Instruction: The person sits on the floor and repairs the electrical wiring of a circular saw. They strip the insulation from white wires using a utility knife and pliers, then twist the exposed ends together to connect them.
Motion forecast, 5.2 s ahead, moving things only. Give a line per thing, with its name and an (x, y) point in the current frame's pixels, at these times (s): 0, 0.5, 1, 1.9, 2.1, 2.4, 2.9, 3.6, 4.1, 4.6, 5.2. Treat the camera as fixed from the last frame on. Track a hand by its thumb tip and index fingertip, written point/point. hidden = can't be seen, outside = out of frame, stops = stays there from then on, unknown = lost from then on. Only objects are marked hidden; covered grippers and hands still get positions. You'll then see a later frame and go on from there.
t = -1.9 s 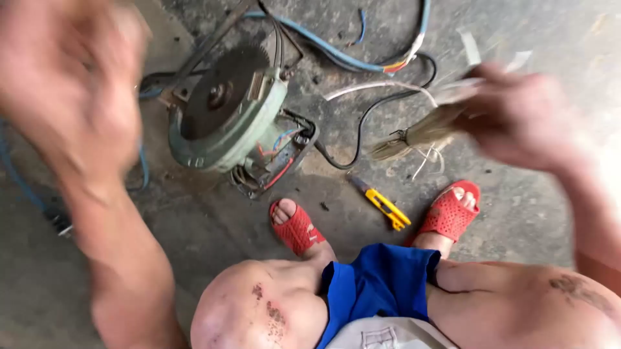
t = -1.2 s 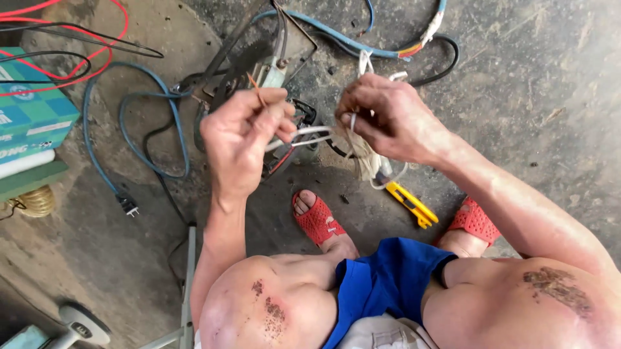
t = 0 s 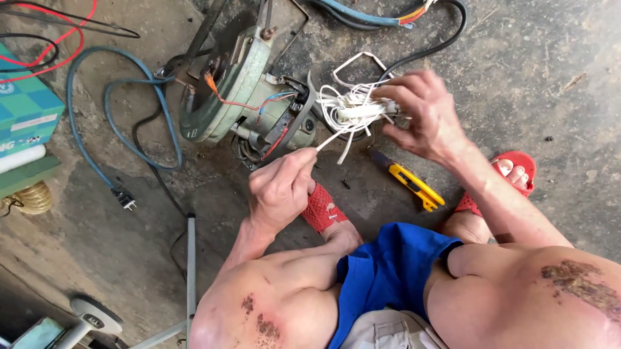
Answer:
bundle of white sleeving: (359, 108) (330, 106) (367, 125) (396, 118) (413, 89) (417, 70) stops
long white insulating sleeve: (333, 139) (311, 136) (280, 80) (263, 90) (258, 91) (264, 96) (248, 85) (252, 80) (254, 86) (252, 93) (252, 87)
thin saw lead wires with copper tip: (225, 101) (225, 101) (227, 99) (189, 73) (173, 70) (185, 83) (192, 76) (201, 81) (203, 80) (199, 86) (200, 89)
left hand: (312, 161)/(316, 154) (297, 148)/(293, 144) (231, 112)/(243, 106) (218, 85)/(230, 87) (208, 80)/(217, 83) (217, 91)/(225, 94) (215, 85)/(226, 89) (218, 86)/(227, 75) (224, 90)/(232, 88) (218, 93)/(231, 93) (218, 97)/(223, 90)
right hand: (377, 134)/(377, 97) (333, 139)/(327, 124) (313, 100)/(312, 90) (340, 104)/(324, 86) (417, 45)/(418, 45) (398, 57)/(385, 51) (293, 89)/(295, 85) (295, 78)/(281, 75) (302, 86)/(301, 74) stops

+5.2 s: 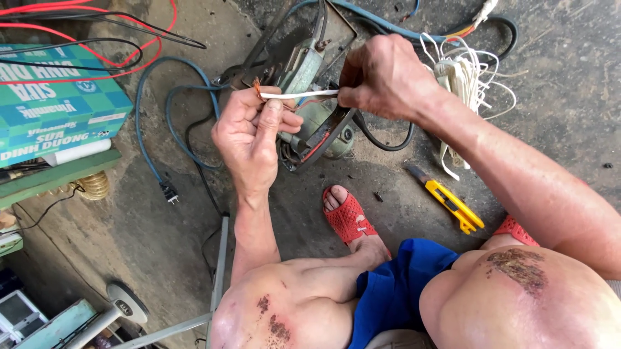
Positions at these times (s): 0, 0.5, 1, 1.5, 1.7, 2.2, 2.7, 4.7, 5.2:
long white insulating sleeve: (303, 95) (305, 95) (400, 143) (127, 187) outside hidden (25, 20) outside hidden
thin saw lead wires with copper tip: (259, 93) (283, 104) hidden hidden hidden hidden hidden hidden hidden
left hand: (274, 100)/(278, 95) (272, 105)/(263, 90) (354, 139)/(362, 120) unknown
right hand: (344, 96)/(347, 90) (353, 99)/(349, 98) (378, 130)/(376, 131) (407, 121)/(372, 115) unknown

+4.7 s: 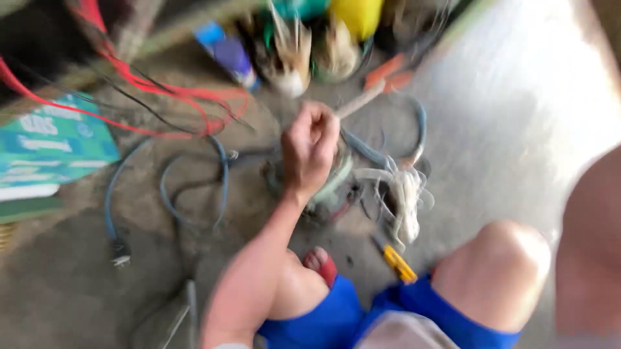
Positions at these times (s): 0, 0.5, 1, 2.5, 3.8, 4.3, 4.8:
long white insulating sleeve: (357, 102) hidden hidden (458, 183) (452, 211) (415, 218) (388, 217)
red-handled shears: hidden (487, 181) (488, 205) (441, 217) (459, 221) (452, 199) (452, 199)
left hand: (332, 118)/(332, 128) (460, 162)/(458, 160) (495, 184)/(482, 189) (446, 191)/(444, 190) (447, 213)/(447, 209) (412, 218)/(415, 224) (384, 223)/(390, 232)

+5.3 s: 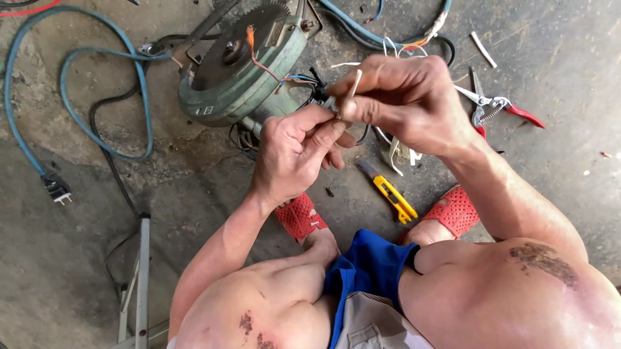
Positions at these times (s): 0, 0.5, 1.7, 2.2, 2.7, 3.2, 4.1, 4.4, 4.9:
long white insulating sleeve: (353, 87) (333, 81) (386, 61) (384, 84) (399, 118) (409, 142) (420, 164) (420, 152) (421, 127)
thin saw lead wires with copper tip: (260, 64) (260, 64) (343, 84) (332, 94) (323, 103) (315, 110) hidden hidden (373, 97)
left hand: (340, 124)/(344, 136) (326, 129)/(337, 115) (338, 82)/(334, 93) (341, 99)/(336, 103) (365, 128)/(360, 142) (357, 148)/(367, 152) (362, 133)/(364, 142) (368, 138)/(367, 142) (361, 99)/(347, 113)
right hand: (343, 113)/(332, 89) (314, 115)/(310, 116) (356, 95)/(364, 66) (353, 87)/(374, 121) (389, 132)/(390, 131) (372, 152)/(377, 165) (401, 134)/(393, 125) (392, 133)/(398, 138) (394, 89)/(396, 94)

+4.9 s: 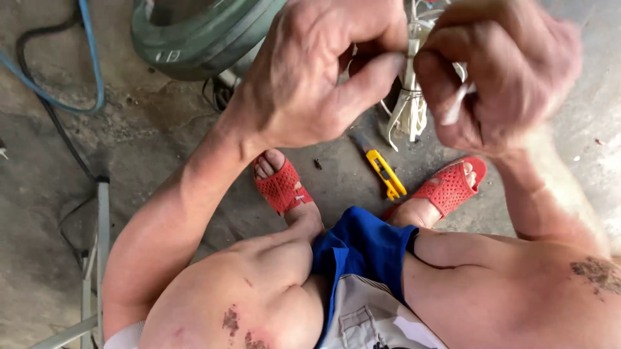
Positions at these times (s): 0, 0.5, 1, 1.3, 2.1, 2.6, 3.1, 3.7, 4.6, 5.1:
long white insulating sleeve: (456, 103) (497, 48) outside outside outside (457, 85) (443, 31) (521, 37) (495, 37) (486, 19)
thin saw lead wires with copper tip: (408, 55) (365, 12) (369, 34) (380, 37) (376, 31) (372, 42) (380, 44) (391, 47) (387, 46) (377, 48)
left hand: (393, 58)/(372, 75) (359, 25)/(366, 24) (365, 46)/(366, 46) (370, 52)/(375, 47) (366, 45)/(369, 41) (362, 49)/(361, 62) (378, 65)/(360, 75) (379, 52)/(384, 57) (379, 51)/(379, 58) (374, 56)/(374, 56)

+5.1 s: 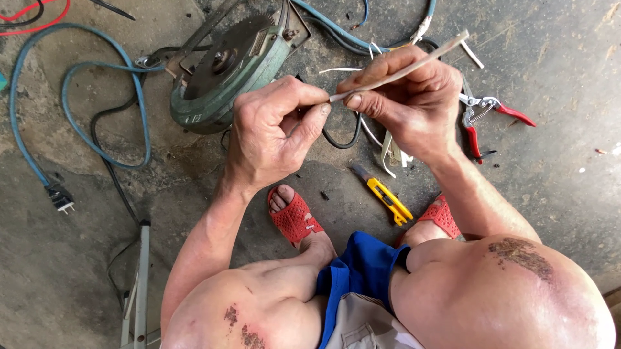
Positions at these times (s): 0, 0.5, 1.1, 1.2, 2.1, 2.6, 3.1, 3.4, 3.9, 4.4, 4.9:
long white insulating sleeve: (400, 74) (382, 76) (373, 50) (370, 43) (365, 44) (392, 72) (382, 49) (407, 50) (376, 37) (374, 42) (370, 53)
thin saw lead wires with copper tip: (327, 101) (318, 100) (312, 89) (314, 86) (317, 86) (316, 92) (328, 89) (331, 84) (330, 87) (328, 88) (315, 93)
left hand: (325, 106)/(327, 106) (311, 105)/(310, 105) (316, 97)/(311, 92) (318, 100)/(317, 84) (329, 93)/(319, 89) (324, 92)/(309, 107) (329, 94)/(324, 98) (325, 92)/(319, 93) (323, 95)/(323, 100) (319, 96)/(321, 98) (316, 92)/(311, 95)
right hand: (347, 104)/(359, 87) (337, 87)/(344, 85) (319, 88)/(333, 74) (326, 75)/(342, 58) (327, 74)/(332, 60) (317, 88)/(328, 91) (332, 73)/(344, 70) (342, 81)/(351, 52) (349, 53)/(357, 65) (341, 73)/(345, 72) (315, 80)/(325, 80)

